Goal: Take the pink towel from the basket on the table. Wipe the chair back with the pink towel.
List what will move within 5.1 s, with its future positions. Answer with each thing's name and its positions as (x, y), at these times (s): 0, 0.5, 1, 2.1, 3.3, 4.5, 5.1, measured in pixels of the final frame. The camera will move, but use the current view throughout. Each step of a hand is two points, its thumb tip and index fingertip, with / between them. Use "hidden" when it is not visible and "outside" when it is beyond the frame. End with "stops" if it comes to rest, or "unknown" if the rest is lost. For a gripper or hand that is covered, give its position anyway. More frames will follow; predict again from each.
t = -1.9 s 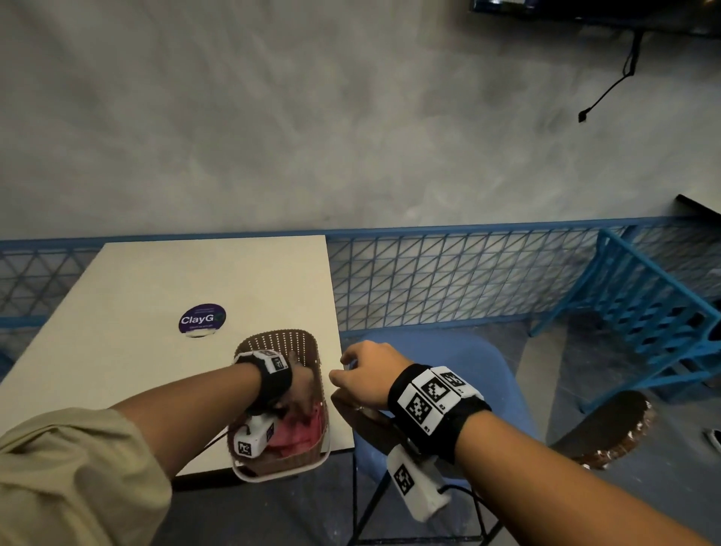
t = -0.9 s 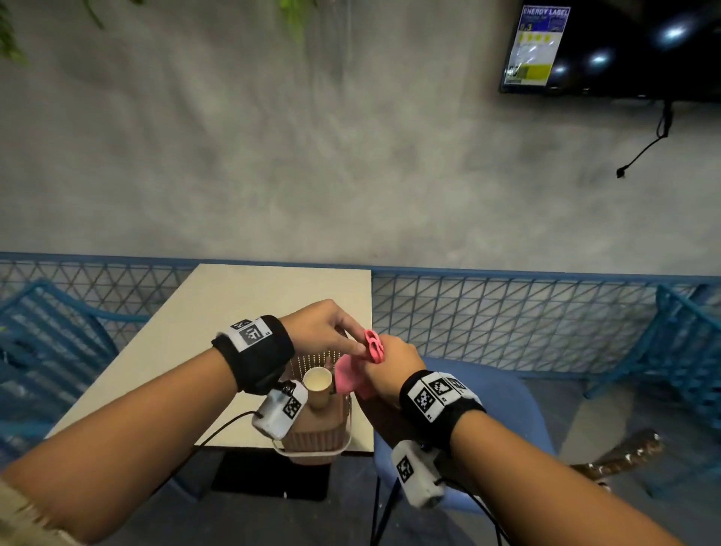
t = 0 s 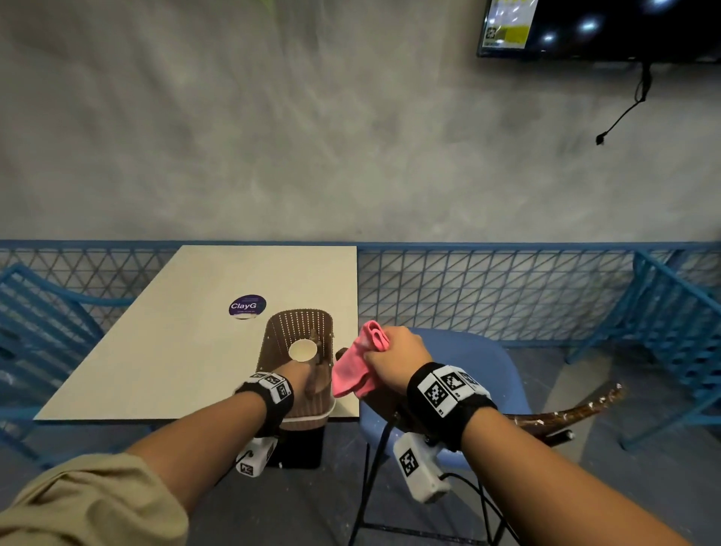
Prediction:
pink towel: (357, 360) (363, 357) (397, 373) (366, 324) (373, 376) (389, 386) (391, 385)
brown perforated plastic basket: (295, 369) (295, 353) stops
left hand: (304, 393)/(305, 386) (306, 374)/(308, 374) (390, 344)/(397, 351) (345, 371)/(352, 356) (356, 351)/(357, 351) (363, 352)/(356, 362) (363, 351)/(354, 360)
right hand: (373, 351)/(371, 359) (378, 348)/(380, 357) (404, 358)/(413, 340) (386, 347)/(374, 329) (356, 394)/(352, 358) (378, 392)/(383, 361) (380, 393)/(385, 366)

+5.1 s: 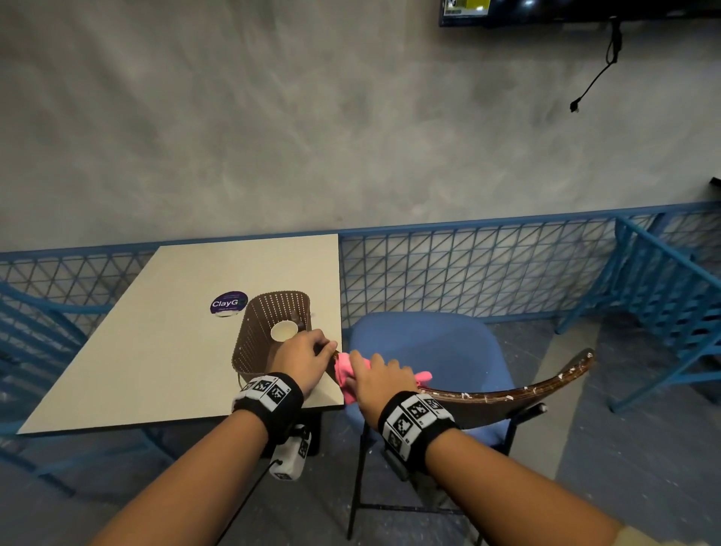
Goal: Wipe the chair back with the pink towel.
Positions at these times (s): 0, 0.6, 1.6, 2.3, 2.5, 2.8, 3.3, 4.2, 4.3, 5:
pink towel: (363, 374) (375, 374) (438, 395) (444, 393) (428, 392) (465, 398) (481, 397) (480, 394) (480, 395) (505, 397)
left hand: (334, 342)/(326, 351) (338, 349)/(329, 349) (388, 357)/(368, 364) (380, 349)/(364, 365) (377, 349)/(363, 362) (378, 352)/(361, 368) (379, 353)/(361, 370) (420, 375)/(395, 400) stops
right hand: (351, 382)/(357, 355) (344, 389)/(349, 353) (411, 423)/(406, 388) (408, 427)/(404, 387) (396, 425)/(392, 382) (434, 434)/(427, 391) (452, 429)/(442, 390) (443, 424)/(436, 394) (454, 421)/(443, 394) (481, 420)/(466, 392)

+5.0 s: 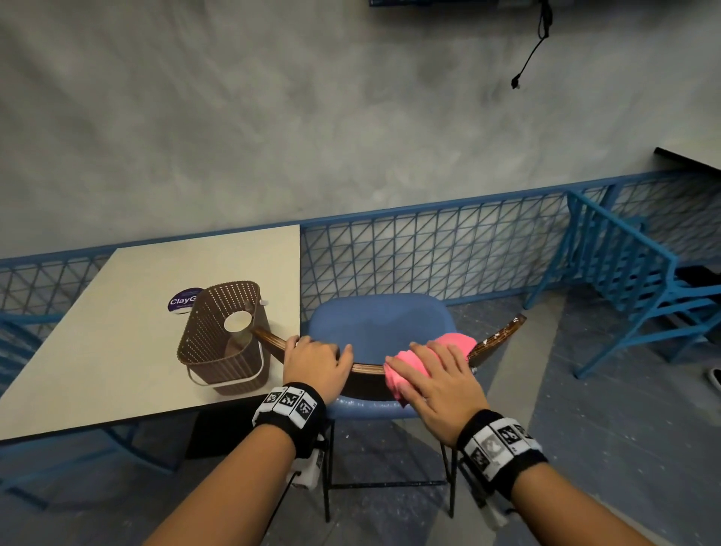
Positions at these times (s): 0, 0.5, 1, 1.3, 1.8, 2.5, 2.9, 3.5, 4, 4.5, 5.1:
pink towel: (428, 359) (436, 357) (480, 340) (455, 350) (454, 348) (470, 342) (488, 319) (464, 343) (505, 318) (421, 357) (442, 358)
right hand: (405, 383)/(394, 359) (422, 369)/(410, 349) (458, 347)/(449, 340) (439, 364)/(429, 351) (435, 368)/(424, 353) (451, 357)/(445, 349) (488, 312)/(490, 324) (450, 353)/(445, 342) (484, 319)/(487, 329) (397, 365)/(397, 350) (407, 353)/(419, 362)

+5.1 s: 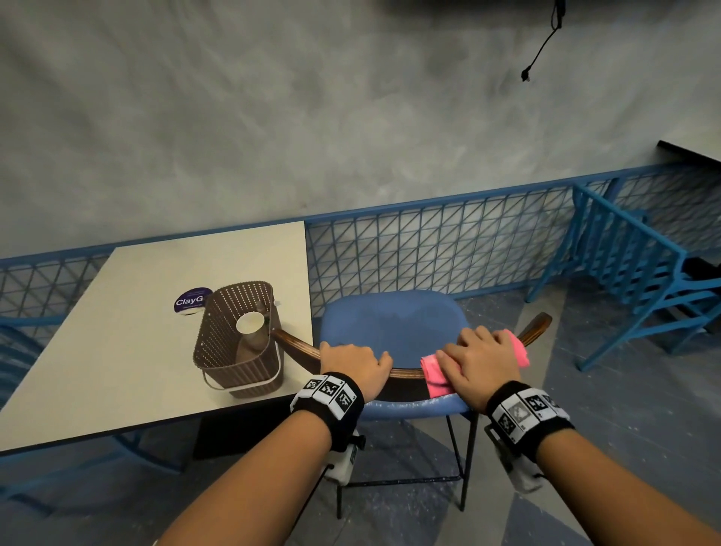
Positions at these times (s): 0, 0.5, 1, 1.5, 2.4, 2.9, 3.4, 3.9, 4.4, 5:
pink towel: (473, 361) (366, 361) (308, 343) (389, 366) (505, 336) (522, 331) (492, 350) (503, 343) (512, 342) (427, 365)
left hand: (383, 353)/(361, 376) (309, 337)/(287, 334) (273, 338)/(285, 350) (329, 335)/(318, 337) (392, 347)/(361, 363) (385, 350)/(357, 366) (384, 349)/(355, 367) (385, 349)/(356, 368) (385, 348)/(354, 370) (365, 333)/(365, 334)
right hand: (438, 358)/(448, 365) (328, 378)/(325, 353) (269, 343)/(273, 333) (356, 369)/(360, 359) (494, 322)/(510, 339) (496, 328)/(496, 342) (472, 349)/(472, 347) (471, 345)/(473, 355) (488, 335)/(496, 352) (385, 381)/(393, 362)

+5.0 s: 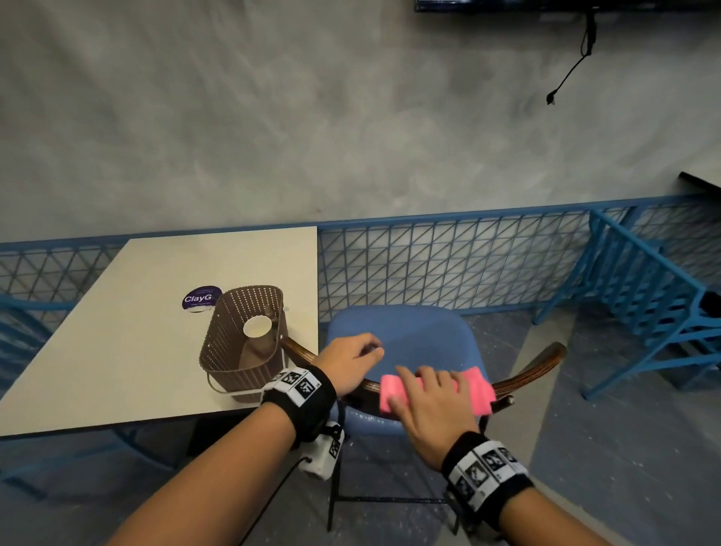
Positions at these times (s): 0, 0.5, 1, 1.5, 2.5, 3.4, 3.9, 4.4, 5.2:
pink towel: (437, 388) (335, 351) (342, 358) (511, 376) (540, 353) (526, 361) (411, 381) (380, 378) (541, 372)
left hand: (376, 350)/(375, 351) (286, 332)/(296, 337) (303, 333)/(302, 335) (359, 356)/(346, 366) (356, 354)/(338, 372) (355, 354)/(336, 375) (357, 346)/(342, 367) (335, 344)/(338, 358) (335, 354)/(332, 362)
right hand: (393, 401)/(401, 381) (291, 344)/(302, 344) (300, 365)/(300, 352) (486, 373)/(478, 378) (523, 335)/(529, 352) (507, 361)/(519, 360) (364, 391)/(374, 372) (329, 403)/(333, 368) (498, 364)/(498, 375)

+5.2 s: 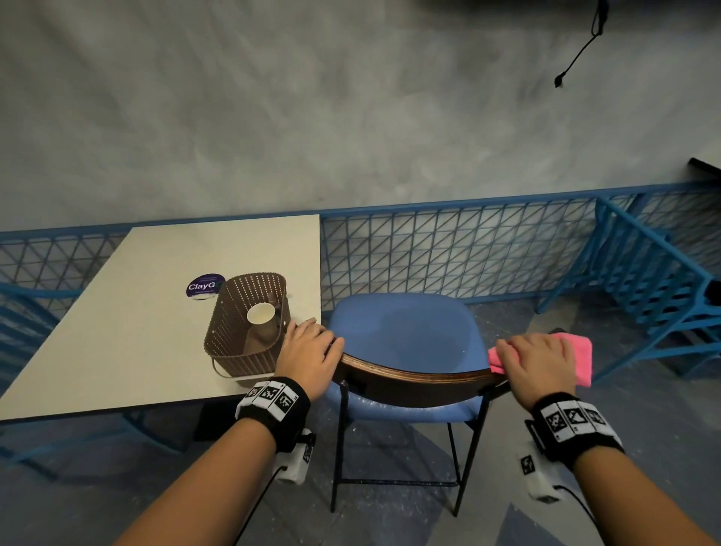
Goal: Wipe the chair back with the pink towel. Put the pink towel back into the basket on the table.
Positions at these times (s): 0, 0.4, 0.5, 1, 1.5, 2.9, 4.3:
pink towel: (543, 357) (465, 374) (451, 374) (397, 364) (313, 337) (229, 296) (246, 335)
left hand: (339, 339)/(335, 347) (338, 341)/(336, 347) (338, 342)/(335, 347) (335, 335)/(331, 348) (295, 313)/(307, 321) (224, 303)/(229, 304) (239, 326)/(238, 327)
right hand: (501, 349)/(500, 360) (412, 403)/(423, 376) (404, 409)/(409, 371) (365, 380)/(360, 351) (300, 348)/(319, 346) (237, 303)/(240, 283) (258, 323)/(266, 318)

